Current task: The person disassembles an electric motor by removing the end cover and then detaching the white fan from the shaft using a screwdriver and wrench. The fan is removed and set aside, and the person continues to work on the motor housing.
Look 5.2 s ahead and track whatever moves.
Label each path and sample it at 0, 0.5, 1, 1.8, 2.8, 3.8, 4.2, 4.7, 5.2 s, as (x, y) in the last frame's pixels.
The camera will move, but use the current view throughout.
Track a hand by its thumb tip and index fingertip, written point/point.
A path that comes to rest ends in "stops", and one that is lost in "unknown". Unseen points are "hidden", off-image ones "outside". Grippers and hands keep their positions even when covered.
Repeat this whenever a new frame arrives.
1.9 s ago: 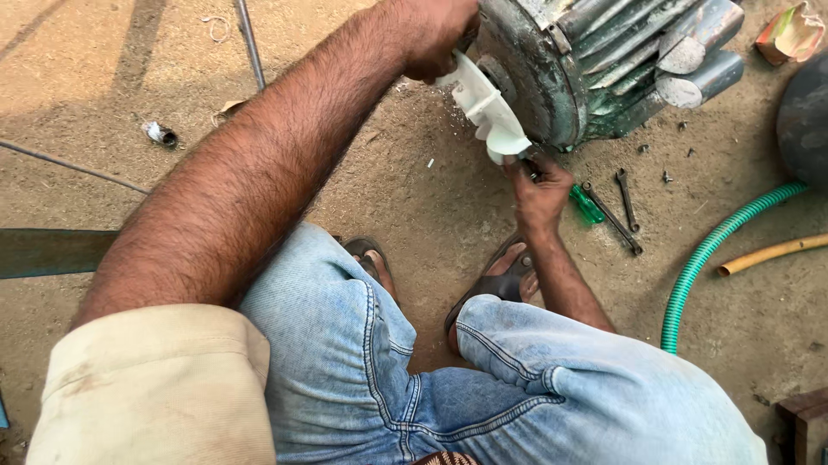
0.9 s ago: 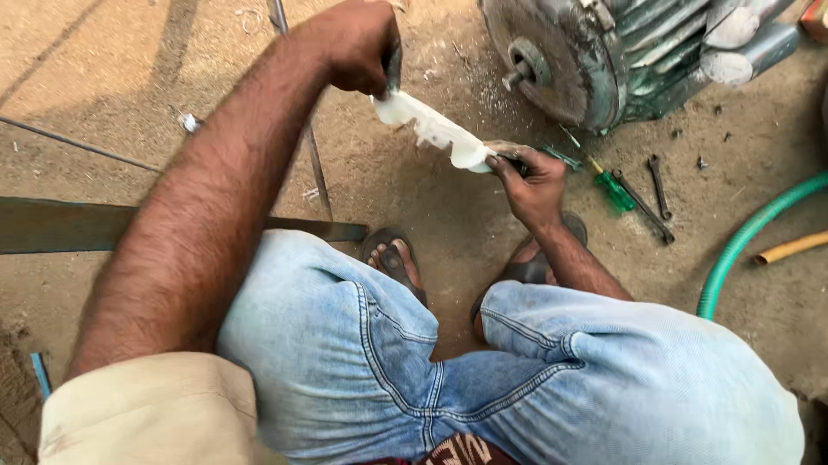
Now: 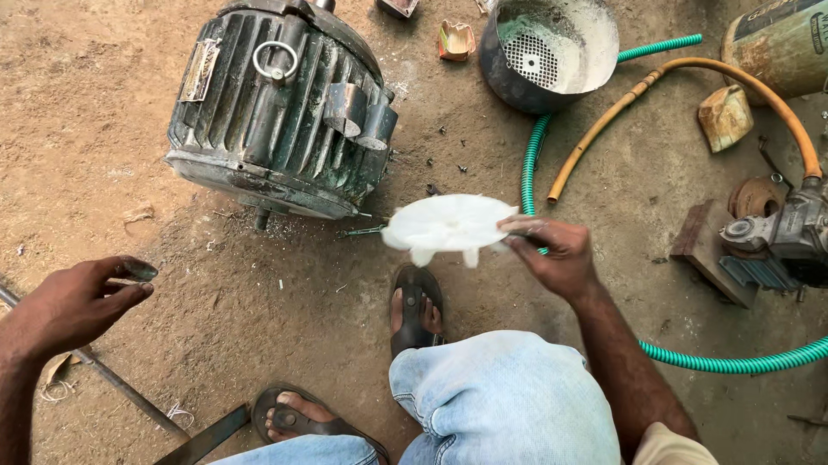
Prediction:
white plastic fan: (450, 225) (573, 65) (529, 83) stops
short open-end wrench: (451, 213) (451, 213) (451, 213) (443, 212) (379, 235) (383, 231) (385, 232) (382, 232) (368, 232)
left hand: (145, 289)/(142, 283) (136, 299)/(129, 292) (131, 309)/(124, 300) (131, 315)/(119, 305) (140, 315)/(130, 307) stops
right hand: (508, 235)/(506, 227) (599, 97)/(615, 70) (458, 245)/(460, 228) (455, 227)/(464, 214) (392, 247)/(391, 232) (400, 245)/(389, 231) (401, 245)/(391, 231) (408, 243)/(392, 225) (406, 245)/(403, 235)

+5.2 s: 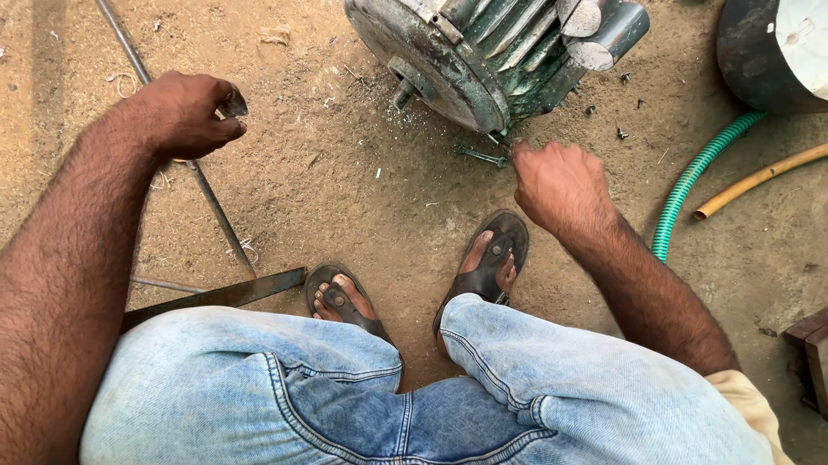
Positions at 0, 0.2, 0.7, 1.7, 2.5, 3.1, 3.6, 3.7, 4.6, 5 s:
short open-end wrench: (510, 146) (511, 154) (501, 156) (508, 164) (512, 156) (507, 154) (509, 154) (513, 161) (508, 152) (506, 148)
right hand: (536, 179)/(537, 167) (524, 189)/(527, 177) (502, 176)/(504, 165) (509, 183)/(514, 170) (529, 178)/(537, 175) (504, 170)/(506, 164) (524, 174)/(536, 174) (520, 178)/(530, 176) (525, 169)/(534, 174) (498, 155)/(508, 170)

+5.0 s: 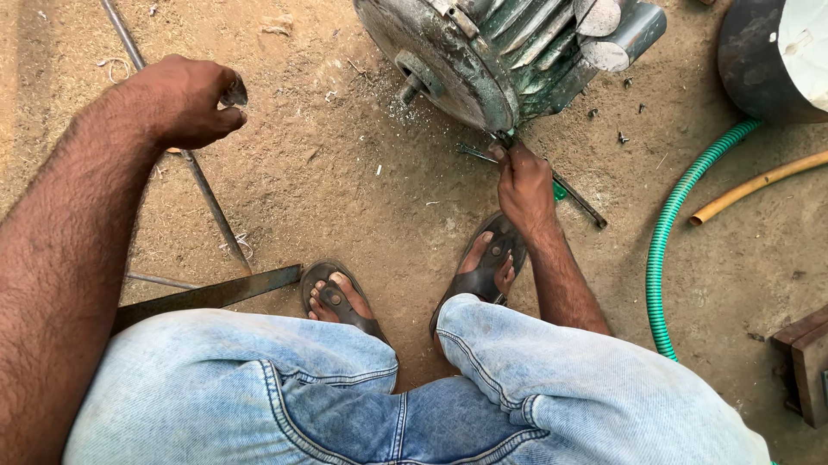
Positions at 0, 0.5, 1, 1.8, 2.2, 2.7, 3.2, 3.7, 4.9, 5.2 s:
short open-end wrench: (506, 143) (500, 140) (499, 155) (503, 149) (506, 146) (505, 154) (505, 151) (506, 148) (532, 175) (500, 153)
right hand: (498, 150)/(506, 166) (494, 142)/(492, 156) (496, 165)/(502, 177) (494, 143)/(483, 144) (509, 155)/(530, 171) (502, 173)/(513, 173) (494, 145)/(492, 152) (495, 169)/(502, 161) (515, 185)/(516, 180) (491, 173)/(495, 174)

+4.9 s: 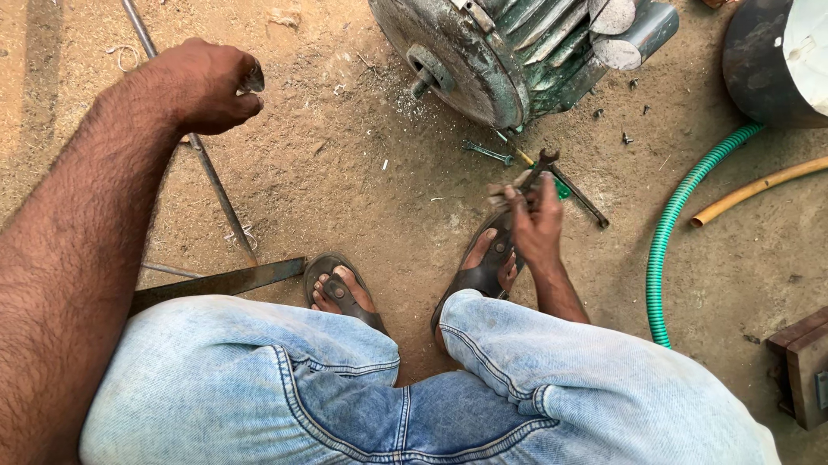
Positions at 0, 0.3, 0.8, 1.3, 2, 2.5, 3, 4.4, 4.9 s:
short open-end wrench: (533, 176) (501, 155) (515, 147) (573, 146) (518, 67) (524, 53) hidden (501, 34) outside
left hand: (257, 103)/(246, 83) (255, 104)/(243, 83) (255, 107)/(243, 85) (262, 106)/(253, 82) (281, 101)/(276, 81) unknown
right hand: (516, 185)/(517, 181) (491, 174)/(495, 175) (508, 152)/(511, 152) (577, 163)/(578, 150) (539, 89)/(551, 88) (547, 94)/(553, 72) outside (527, 23)/(530, 30) outside

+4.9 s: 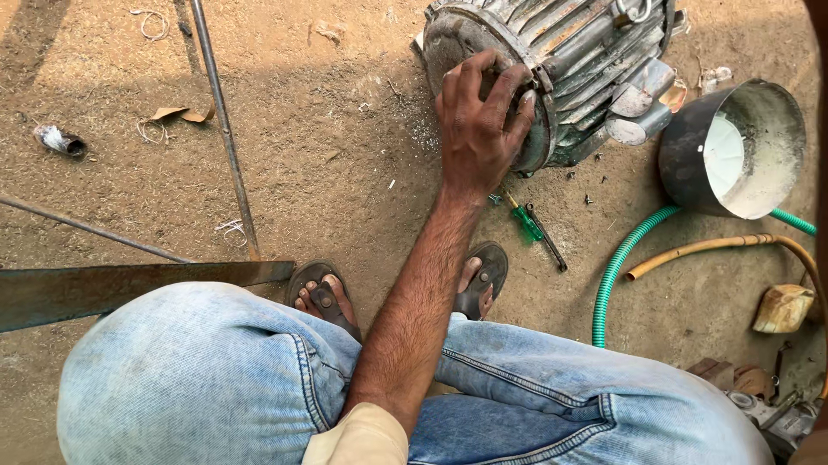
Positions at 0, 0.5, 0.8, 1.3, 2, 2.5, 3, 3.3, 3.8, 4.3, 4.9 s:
short open-end wrench: (592, 39) outside outside outside outside outside outside outside outside stops
left hand: (531, 101)/(517, 69) (530, 100)/(519, 73) (535, 94)/(518, 70) (533, 104)/(520, 74) (519, 114)/(505, 94) (516, 112)/(502, 89) (515, 114)/(500, 85) (515, 114)/(504, 90) (512, 117)/(500, 89) stops
right hand: (604, 8)/(611, 13) outside outside outside outside outside outside outside outside outside outside

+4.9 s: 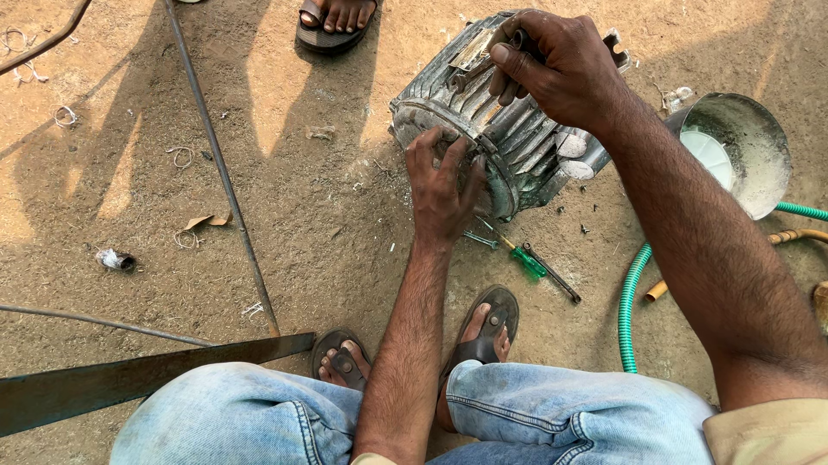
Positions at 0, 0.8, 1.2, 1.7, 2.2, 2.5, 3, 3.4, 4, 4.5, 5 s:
short open-end wrench: (483, 66) (484, 78) (480, 75) (479, 75) (475, 72) (479, 80) (469, 76) stops
left hand: (482, 162)/(463, 141) (483, 165)/(462, 145) (483, 163)/(461, 145) (483, 165)/(460, 144) (476, 162)/(454, 150) (477, 166)/(457, 147) (473, 163)/(454, 147) (473, 160)/(458, 147) (467, 163)/(453, 151) (465, 164)/(450, 153) (460, 161)/(448, 154)
right hand: (498, 48)/(498, 53) (495, 59)/(498, 72) (494, 58)/(496, 72) (492, 61)/(495, 73) (487, 63)/(495, 70) (487, 67)/(492, 72) (477, 70)/(481, 68) (478, 62)/(482, 68) (480, 58)/(482, 63) (482, 55)/(481, 56) (477, 55)/(479, 56)

